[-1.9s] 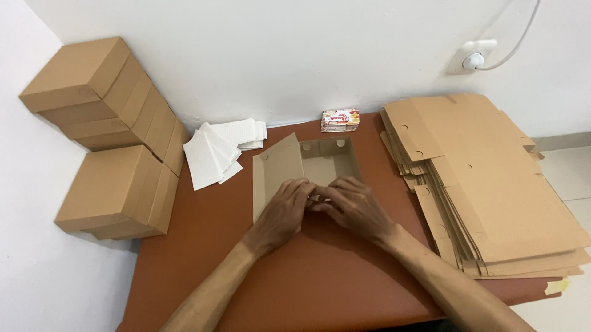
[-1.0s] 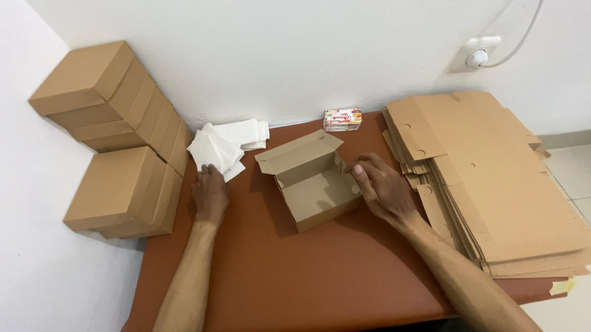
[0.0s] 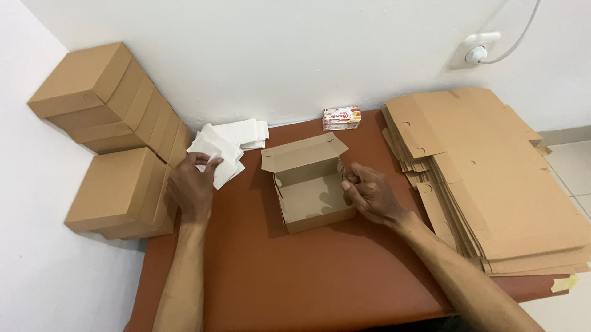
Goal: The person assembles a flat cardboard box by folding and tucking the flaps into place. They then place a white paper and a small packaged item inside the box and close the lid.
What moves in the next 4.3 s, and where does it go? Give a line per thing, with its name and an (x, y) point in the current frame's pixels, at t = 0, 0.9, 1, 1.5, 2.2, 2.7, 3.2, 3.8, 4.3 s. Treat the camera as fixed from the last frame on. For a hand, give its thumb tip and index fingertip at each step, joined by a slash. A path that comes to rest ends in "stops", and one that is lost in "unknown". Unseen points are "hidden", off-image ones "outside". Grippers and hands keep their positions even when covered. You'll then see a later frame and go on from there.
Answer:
white folded paper: (211, 159) (309, 187) (309, 186) (314, 198) stops
colorful thank-you card: (341, 115) (341, 115) (341, 115) (341, 115) (350, 115) (353, 112) (343, 133) (302, 220) (302, 220)
left hand: (219, 158)/(207, 160) (297, 209)/(292, 193) (293, 208)/(295, 186) (275, 176)/(281, 162) (335, 129)/(340, 116) (332, 123)/(336, 122) (308, 159)/(304, 157) (277, 163)/(270, 149) (269, 169)/(267, 139)
right hand: (340, 180)/(357, 202) (363, 170)/(356, 195) (368, 164)/(353, 189) (355, 187)/(340, 196) (355, 170)/(345, 172) (351, 171)/(340, 171) (362, 162)/(353, 151) (351, 160)/(344, 151) (365, 169)/(366, 147)

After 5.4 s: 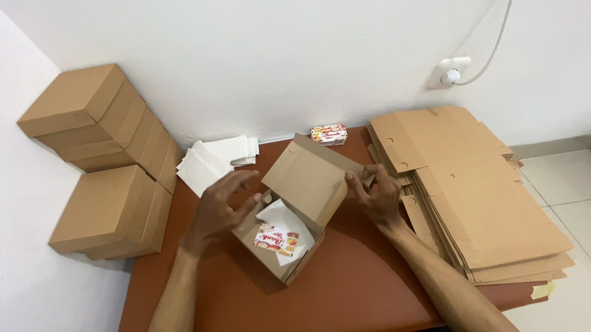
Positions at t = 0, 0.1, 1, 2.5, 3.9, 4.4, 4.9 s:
brown cardboard box with hinged lid: (295, 207) (300, 202) (277, 179) (272, 187) (273, 185) (291, 189) (315, 192)
left hand: (262, 197)/(260, 173) (271, 206)/(272, 183) (308, 213)/(312, 198) (308, 215)/(308, 216) (308, 215)/(307, 204) (275, 225)/(290, 216) (262, 207)/(270, 198)
right hand: (348, 173)/(363, 181) (351, 168)/(367, 176) (332, 194)/(329, 194) (318, 210)/(310, 212) (314, 214)/(310, 213) (365, 184)/(368, 158) (354, 205)/(347, 207)

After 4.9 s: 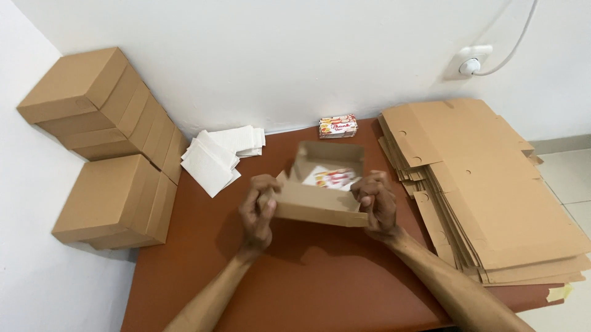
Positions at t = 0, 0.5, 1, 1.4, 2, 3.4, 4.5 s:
brown cardboard box with hinged lid: (325, 186) (348, 172) stops
left hand: (270, 201)/(279, 192) (315, 215)/(313, 211) (305, 217)/(303, 192) (296, 198)/(293, 201) (305, 200)/(313, 198) (312, 206)/(318, 201) (316, 208)/(318, 208)
right hand: (366, 201)/(358, 203) (326, 211)/(332, 201) (333, 199)/(332, 198) (336, 197)/(328, 200) (322, 209)/(321, 213) (318, 207)/(319, 206) (320, 204)/(321, 203)

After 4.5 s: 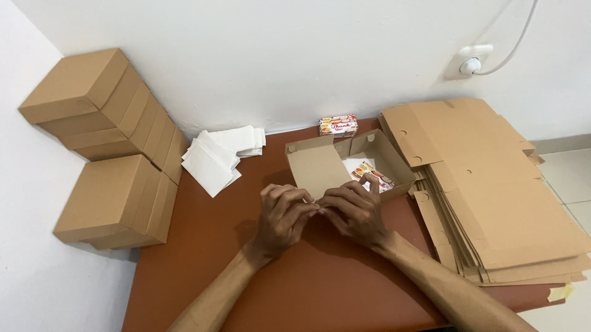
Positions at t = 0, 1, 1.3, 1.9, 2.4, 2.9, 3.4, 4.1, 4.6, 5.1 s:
brown cardboard box with hinged lid: (347, 168) (307, 163) (310, 165) (318, 184) (320, 192) (320, 195) (319, 196) stops
left hand: (316, 208)/(318, 208) (274, 178)/(253, 155) (283, 186)/(264, 163) (275, 183)/(268, 156) (270, 188)/(278, 161) (280, 205)/(286, 187) (275, 213)/(298, 189) (275, 228)/(296, 190) (304, 217)/(296, 170) (306, 235)/(292, 167)
right hand: (320, 204)/(321, 203) (344, 186)/(345, 191) (348, 173)/(351, 154) (349, 176)/(363, 159) (353, 175)/(351, 154) (353, 182)/(343, 167) (362, 179)/(343, 168) (342, 190)/(337, 171) (321, 214)/(314, 185) (321, 225)/(316, 177)

